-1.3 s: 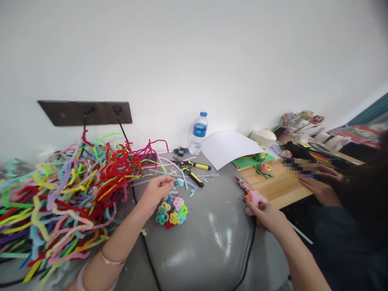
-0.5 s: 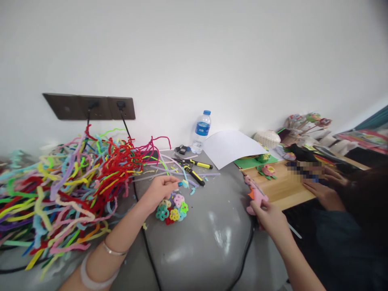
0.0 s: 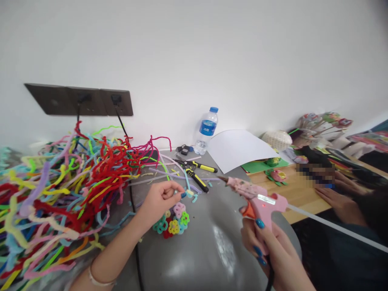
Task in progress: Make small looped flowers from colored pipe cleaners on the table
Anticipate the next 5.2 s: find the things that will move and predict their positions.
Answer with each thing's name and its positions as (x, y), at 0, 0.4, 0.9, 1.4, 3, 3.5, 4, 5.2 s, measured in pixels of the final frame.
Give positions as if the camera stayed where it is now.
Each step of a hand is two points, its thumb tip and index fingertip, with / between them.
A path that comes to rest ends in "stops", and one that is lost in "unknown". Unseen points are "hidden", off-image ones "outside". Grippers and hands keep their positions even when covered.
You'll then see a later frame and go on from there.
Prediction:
pink hot glue gun: (258, 200) (227, 190) (222, 191) (221, 188) hidden (242, 192) stops
light blue and cream pipe cleaner ornament: (189, 194) (188, 190) (188, 190) (187, 190) (163, 169) (156, 164) stops
left hand: (181, 194)/(182, 196) (179, 192)/(182, 195) (178, 191)/(182, 195) (179, 190)/(182, 193) (161, 171)/(158, 169) (158, 167)/(154, 167) (155, 166)/(149, 168) (157, 166)/(153, 169)
right hand: (254, 218)/(256, 243) (236, 220)/(227, 236) (232, 222)/(222, 240) (232, 220)/(226, 242) unknown

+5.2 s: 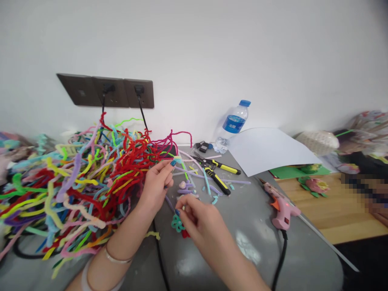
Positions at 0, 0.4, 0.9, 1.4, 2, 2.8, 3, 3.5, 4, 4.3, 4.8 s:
light blue and cream pipe cleaner ornament: (178, 161) (199, 180) (211, 197) (214, 207) (216, 208) (216, 208) stops
small light blue pipe cleaner loop: hidden (222, 212) (245, 199) (237, 202) (222, 204) (220, 206) (220, 206) (221, 205) (220, 205) (220, 204) hidden
left hand: (180, 163)/(174, 165) (199, 180)/(194, 181) (210, 197)/(203, 198) (210, 206)/(206, 207) (210, 209)/(206, 210) (209, 208)/(207, 210) (209, 208)/(207, 210) stops
right hand: (181, 208)/(177, 212) (217, 213)/(222, 218) (247, 199)/(244, 201) (238, 201)/(238, 207) (225, 206)/(226, 211) (222, 207)/(226, 214) (221, 206)/(226, 214) (224, 200)/(225, 208) (220, 205)/(225, 212) stops

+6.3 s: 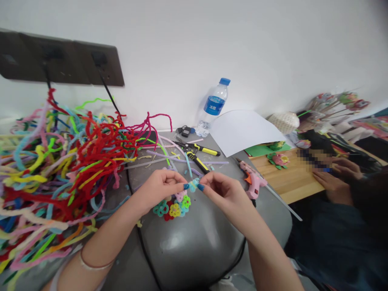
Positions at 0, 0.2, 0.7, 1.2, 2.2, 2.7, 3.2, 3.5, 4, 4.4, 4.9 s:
light blue and cream pipe cleaner ornament: (193, 186) (193, 186) (193, 185) (193, 185) (195, 181) (199, 187) (199, 187) (199, 188) (202, 182) (196, 183) (196, 185)
left hand: (190, 187)/(186, 189) (190, 187)/(187, 188) (190, 186)/(187, 186) (190, 185)/(186, 186) (183, 180)/(186, 182) (184, 194)/(189, 197) (187, 195)/(191, 199) (189, 197)/(194, 199) (183, 177)/(184, 178) (192, 183)/(186, 186) (194, 184)/(186, 187)
right hand: (199, 184)/(199, 189) (199, 185)/(200, 189) (199, 184)/(199, 191) (198, 186)/(200, 192) (202, 183)/(203, 181) (209, 179)/(206, 183) (204, 182)/(203, 190) (205, 180)/(204, 189) (208, 178)/(206, 185) (202, 181)/(201, 185) (199, 181)/(201, 189)

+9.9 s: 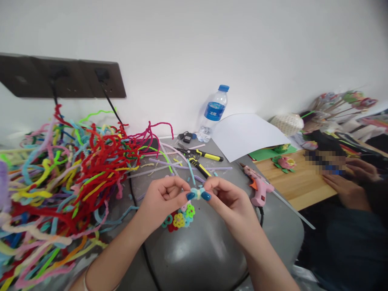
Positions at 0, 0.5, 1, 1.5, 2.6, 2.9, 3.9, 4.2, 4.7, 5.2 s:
light blue and cream pipe cleaner ornament: (198, 193) (199, 198) (199, 196) (201, 198) (205, 198) (201, 207) (198, 192) (193, 185) (195, 176) (177, 178)
left hand: (199, 192)/(188, 195) (198, 195)/(192, 200) (196, 191)/(189, 196) (189, 204)/(196, 204) (187, 189)/(189, 191) (195, 200)/(195, 203) (186, 192)/(188, 196) (180, 186)/(182, 189) (163, 168)/(166, 172) (154, 162)/(157, 165)
right hand: (202, 190)/(203, 196) (203, 193)/(203, 201) (208, 188)/(205, 192) (217, 190)/(214, 197) (213, 193)/(212, 200) (208, 199)/(207, 208) (212, 185)/(211, 189) (198, 185)/(198, 188) (199, 175)/(200, 179) (182, 176)/(183, 177)

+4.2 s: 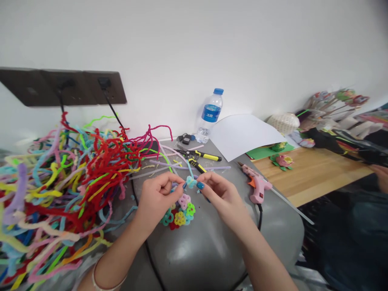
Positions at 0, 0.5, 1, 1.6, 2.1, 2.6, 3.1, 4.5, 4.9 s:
light blue and cream pipe cleaner ornament: (192, 183) (193, 175) (177, 177) (175, 177) (164, 187) (164, 190) (164, 192) (171, 175) (187, 184)
left hand: (180, 185)/(181, 188) (163, 168)/(166, 172) (154, 162)/(157, 166) (153, 162)/(156, 165) (154, 162)/(156, 166) stops
right hand: (196, 182)/(197, 186) (196, 173)/(198, 178) (181, 176)/(183, 177) (179, 176)/(178, 179) (169, 180)/(165, 184) (168, 181)/(163, 185) (167, 184)/(162, 189) (175, 173)/(176, 175) (188, 184)/(193, 188)

